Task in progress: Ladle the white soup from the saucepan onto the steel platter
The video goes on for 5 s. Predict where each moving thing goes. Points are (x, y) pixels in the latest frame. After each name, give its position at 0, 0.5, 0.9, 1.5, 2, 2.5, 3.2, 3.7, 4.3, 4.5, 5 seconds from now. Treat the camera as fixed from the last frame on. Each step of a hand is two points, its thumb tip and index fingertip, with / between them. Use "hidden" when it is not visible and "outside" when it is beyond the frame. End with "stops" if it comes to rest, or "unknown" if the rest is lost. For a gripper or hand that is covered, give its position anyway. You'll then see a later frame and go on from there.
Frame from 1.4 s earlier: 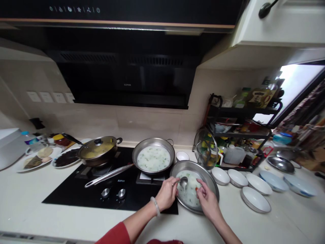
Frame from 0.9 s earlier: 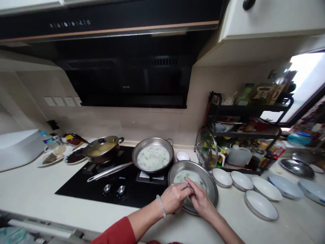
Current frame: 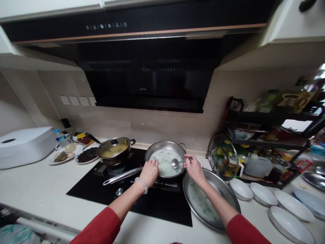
steel ladle with dark handle: (180, 162) (180, 162) (181, 168) (184, 167) (185, 168) (207, 174) (214, 184) (187, 168) stops
left hand: (158, 171)/(159, 162) (136, 172)/(138, 170) stops
right hand: (187, 158)/(183, 157) (184, 160)/(182, 158) (190, 161)/(190, 163) (196, 164)/(196, 165) (198, 165)/(199, 166) (221, 174)/(224, 174) (222, 193)/(220, 189) (193, 170)/(192, 169) (195, 165)/(196, 167) (196, 166)/(196, 167) (199, 167)/(201, 168)

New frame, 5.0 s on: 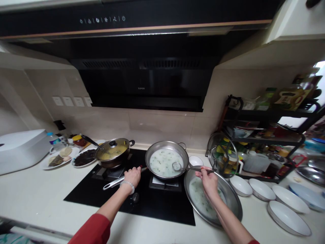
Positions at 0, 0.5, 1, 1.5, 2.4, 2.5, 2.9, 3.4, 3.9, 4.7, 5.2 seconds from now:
steel ladle with dark handle: (190, 169) (211, 175) (217, 190) (210, 171) (188, 166) (189, 166) (191, 167) (192, 168) (193, 169) (220, 186) (212, 173)
right hand: (202, 167)/(203, 167) (226, 177)/(228, 176) (225, 195)/(223, 191) (224, 173)/(224, 172) (196, 164)/(196, 164) (197, 164)/(197, 165) (200, 167)/(200, 167) (202, 167)/(202, 168) (205, 169)/(205, 169) (231, 190)/(232, 188) (225, 180)/(224, 177)

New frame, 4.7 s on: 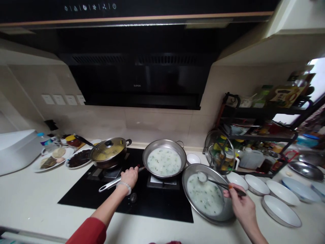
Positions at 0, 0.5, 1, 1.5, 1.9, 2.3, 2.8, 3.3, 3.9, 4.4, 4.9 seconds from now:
steel ladle with dark handle: (217, 183) (209, 171) (184, 168) (188, 168) (188, 168) (188, 168) (189, 169) (207, 171) (217, 184) (204, 169) (183, 166)
right hand: (228, 187)/(229, 185) (223, 178)/(222, 175) (190, 168)/(189, 167) (197, 167)/(197, 167) (198, 167)/(198, 167) (199, 167)/(200, 167) (201, 167)/(202, 167) (221, 172)/(223, 171) (223, 192)/(221, 187) (218, 172)/(217, 170) (189, 167)/(188, 166)

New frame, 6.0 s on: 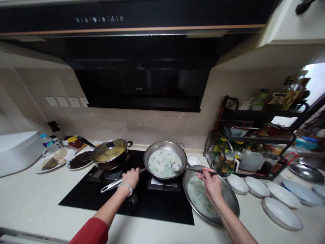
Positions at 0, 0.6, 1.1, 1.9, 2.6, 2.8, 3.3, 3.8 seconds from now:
steel ladle with dark handle: (190, 169) (216, 181) (219, 191) (194, 170) (184, 170) (186, 171) stops
right hand: (203, 169)/(205, 169) (231, 181)/(234, 181) (226, 201)/(224, 196) (205, 171)/(205, 170) (193, 169)/(193, 168) (195, 170)/(195, 169) (196, 170)/(197, 170) (199, 171)/(200, 170)

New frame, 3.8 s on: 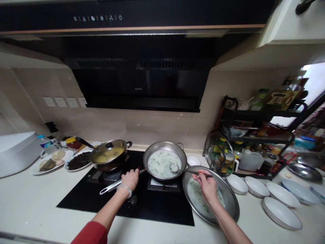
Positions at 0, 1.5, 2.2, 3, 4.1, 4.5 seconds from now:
steel ladle with dark handle: (188, 171) (200, 172) (180, 171) (185, 171) (220, 194) (196, 172)
right hand: (199, 171)/(200, 171) (212, 177)/(211, 175) (188, 170)/(188, 170) (195, 171)/(196, 170) (226, 204)/(224, 199) (206, 176)/(205, 174)

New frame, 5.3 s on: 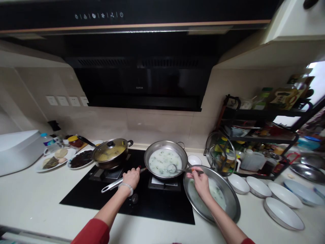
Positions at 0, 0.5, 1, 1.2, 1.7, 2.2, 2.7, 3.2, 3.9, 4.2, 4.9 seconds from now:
steel ladle with dark handle: (183, 171) (186, 171) (191, 169) (200, 171) (219, 183) (215, 175) (184, 167) (186, 171) (192, 171) (208, 175) (223, 183)
right hand: (192, 168)/(192, 169) (195, 168)/(196, 168) (202, 169)/(203, 168) (213, 172)/(214, 171) (229, 185)/(229, 184) (225, 183)/(223, 180) (189, 171)/(188, 170) (193, 169)/(194, 170) (204, 171)/(204, 171) (222, 177)/(223, 176) (232, 193)/(231, 189)

